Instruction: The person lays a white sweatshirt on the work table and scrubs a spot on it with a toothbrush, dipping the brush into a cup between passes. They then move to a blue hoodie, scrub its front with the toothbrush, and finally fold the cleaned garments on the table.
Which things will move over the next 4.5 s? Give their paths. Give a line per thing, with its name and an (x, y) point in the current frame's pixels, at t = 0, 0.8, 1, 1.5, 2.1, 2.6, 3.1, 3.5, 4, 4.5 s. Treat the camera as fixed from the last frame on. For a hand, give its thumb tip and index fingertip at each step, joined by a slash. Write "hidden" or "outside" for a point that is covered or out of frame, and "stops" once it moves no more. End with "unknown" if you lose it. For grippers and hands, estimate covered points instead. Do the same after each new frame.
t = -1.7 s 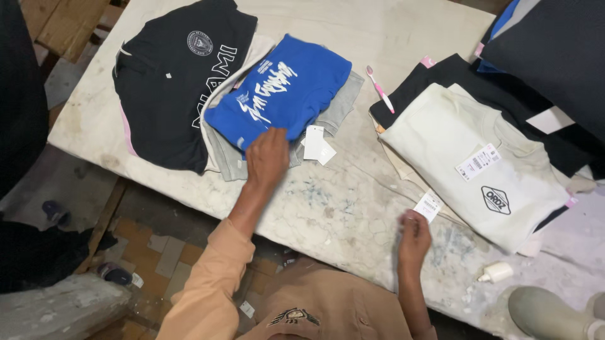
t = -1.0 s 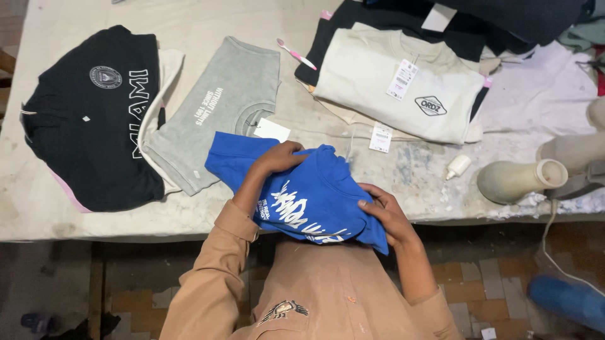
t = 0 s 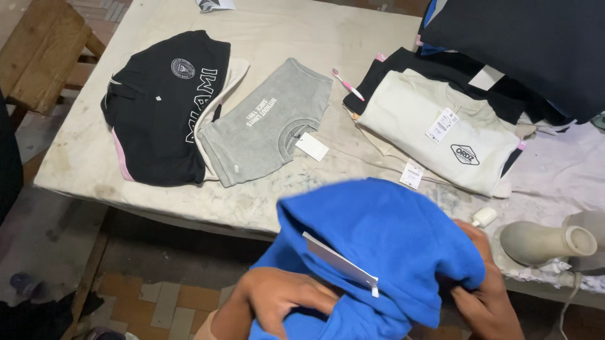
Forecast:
blue hoodie with white lettering: (373, 253) (355, 277) (367, 231) (345, 150) (338, 172) (336, 178) (340, 170) (340, 171) (320, 179) (322, 179)
left hand: outside/(339, 329) (255, 253)/(250, 244) (206, 208)/(198, 178) (274, 167)/(256, 158) (252, 230)/(244, 232) (309, 215)/(299, 199) (414, 183)/(412, 139) (417, 193)/(409, 160) (358, 233)/(373, 226) (383, 219)/(383, 171)
right hand: (452, 271)/(450, 252) (485, 316)/(470, 290) (548, 263)/(552, 227) (438, 190)/(438, 201) (380, 271)/(382, 278) (426, 254)/(440, 255) (496, 230)/(498, 221) (466, 237)/(478, 242) (471, 224)/(494, 229) (449, 245)/(448, 230)

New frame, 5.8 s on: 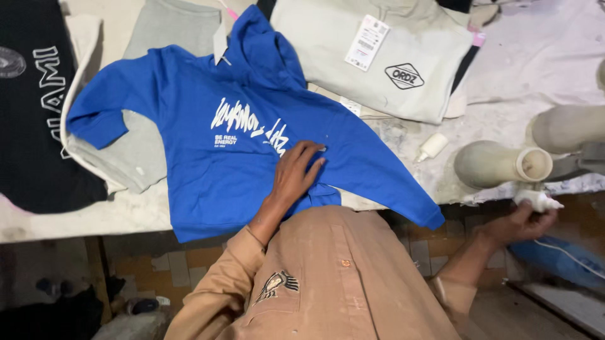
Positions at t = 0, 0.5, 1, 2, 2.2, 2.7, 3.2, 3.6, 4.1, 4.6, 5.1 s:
small white dropper bottle: (538, 200) (354, 150) (344, 147) (341, 141) (343, 141) (427, 158) (461, 122) (447, 125) (454, 127) stops
open beige plastic jar: (499, 164) (499, 164) (499, 164) (499, 164) (499, 164) (499, 164) (499, 164) (499, 164) (499, 164) (488, 157) (483, 154)
left hand: (323, 162)/(322, 147) (338, 156)/(306, 113) (338, 158)/(305, 113) (336, 155)/(306, 112) (337, 156)/(307, 112) (326, 152)/(319, 134) (323, 154)/(324, 144) (323, 154)/(324, 146) stops
right hand: (531, 199)/(554, 192) (353, 155)/(357, 144) (343, 153)/(342, 140) (338, 145)/(341, 131) (340, 146)/(344, 133) (415, 157)/(433, 149) (451, 120)/(475, 115) (436, 130)/(475, 117) (480, 194)/(517, 202) (441, 157)/(501, 168) (438, 157)/(500, 163)

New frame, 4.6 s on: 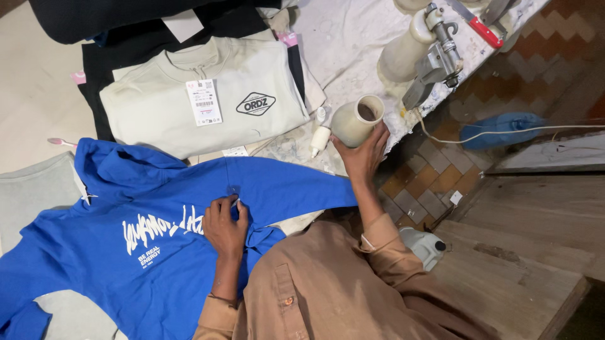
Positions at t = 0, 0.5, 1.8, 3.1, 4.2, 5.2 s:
blue hoodie with white lettering: (165, 244) (165, 244) (173, 236) (168, 234) stops
pink and white toothbrush: (67, 143) (67, 143) (67, 143) (45, 148) (260, 166) (256, 160)
open beige plastic jar: (356, 121) (351, 121) (355, 106) stops
left hand: (239, 203)/(234, 198) (238, 205)/(234, 202) (151, 272)/(119, 288) (325, 211)/(325, 193) (251, 187)/(203, 159) (233, 177)/(202, 157)
right hand: (332, 139)/(377, 119) (330, 141)/(372, 116) (312, 147)/(314, 143) (25, 171)/(17, 140) (253, 170)/(250, 167) (249, 166)/(246, 161)

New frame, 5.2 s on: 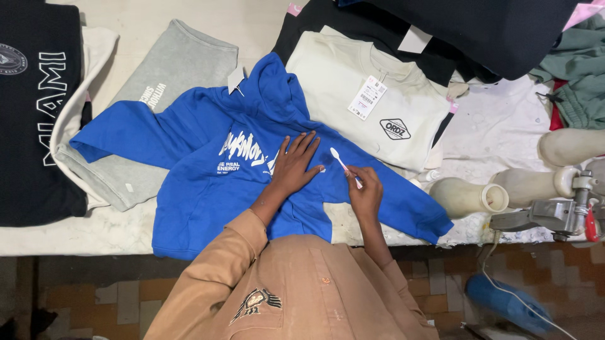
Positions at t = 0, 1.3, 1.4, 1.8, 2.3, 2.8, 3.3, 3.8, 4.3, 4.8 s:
pink and white toothbrush: (347, 170) (344, 175) (351, 167) (337, 179) (336, 180) (350, 169) (351, 167) (351, 171) (349, 177) (348, 179)
left hand: (325, 168)/(319, 135) (324, 175)/(317, 138) (324, 175)/(317, 138) (324, 175)/(317, 137) (324, 176)/(318, 138) (323, 172)/(321, 140) (322, 175)/(320, 142) (322, 176)/(323, 142) (318, 180)/(332, 150) (318, 181)/(332, 149)
right hand: (347, 171)/(348, 166) (345, 176)/(343, 171) (352, 169)/(352, 163) (337, 180)/(337, 174) (335, 182)/(336, 178) (351, 169)/(353, 167) (354, 169)/(357, 165) (353, 173)/(356, 169) (350, 180)/(351, 174) (350, 182)/(349, 176)

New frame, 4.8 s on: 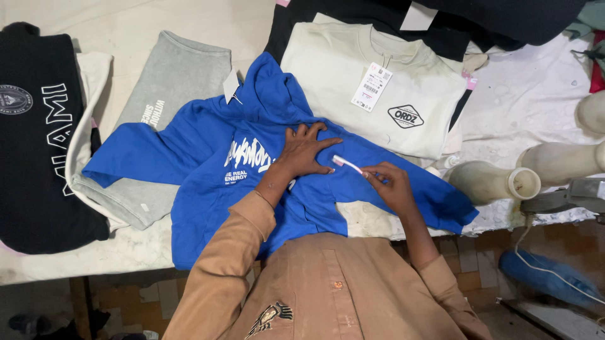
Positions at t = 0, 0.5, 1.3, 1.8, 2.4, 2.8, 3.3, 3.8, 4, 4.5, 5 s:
pink and white toothbrush: (360, 171) (359, 168) (358, 165) (362, 163) (373, 159) (369, 174) (355, 173) (355, 177) (362, 166) (354, 172) (369, 163)
left hand: (329, 177)/(340, 142) (329, 176)/(340, 142) (329, 175)/(341, 139) (329, 174)/(341, 139) (332, 170)/(339, 137) (333, 177)/(330, 157) (334, 182)/(329, 144) (333, 185)/(327, 148) (333, 186)/(328, 148) (332, 186)/(327, 148) (331, 181)/(332, 155)
right hand: (363, 175)/(361, 168) (362, 171)/(361, 163) (360, 168)/(363, 162) (363, 167)/(367, 161) (373, 162)/(377, 156) (370, 179)/(372, 172) (361, 178)/(362, 171) (357, 180)/(358, 172) (366, 170)/(368, 163) (360, 176)/(359, 168) (372, 167)/(375, 162)

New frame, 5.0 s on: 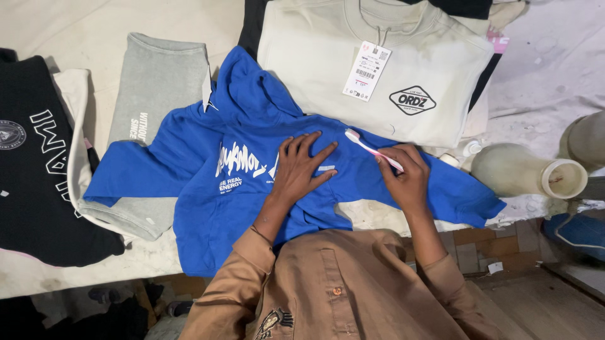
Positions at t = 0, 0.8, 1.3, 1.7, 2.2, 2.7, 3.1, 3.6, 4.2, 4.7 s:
pink and white toothbrush: (374, 152) (388, 177) (391, 184) (397, 191) (392, 221) (422, 270) (437, 286) (581, 224) (600, 133) outside
spray gun with beige tank: (586, 144) (586, 144) (586, 144) (586, 144) (586, 144) (586, 144) (586, 144) (586, 144) outside outside
left hand: (336, 172)/(333, 143) (346, 181)/(339, 152) (343, 185)/(338, 167) (351, 192)/(342, 182) (372, 213)/(369, 204) (375, 243)/(373, 236) (436, 274)/(437, 265) (595, 239)/(590, 229) (598, 140)/outside outside
right hand: (379, 156)/(381, 150) (391, 181)/(395, 174) (399, 189)/(402, 186) (406, 193)/(412, 195) (393, 219)/(402, 218) (422, 275)/(433, 274) (431, 286)/(447, 285) (565, 249)/(571, 227) (573, 158)/(586, 152) (604, 217)/outside

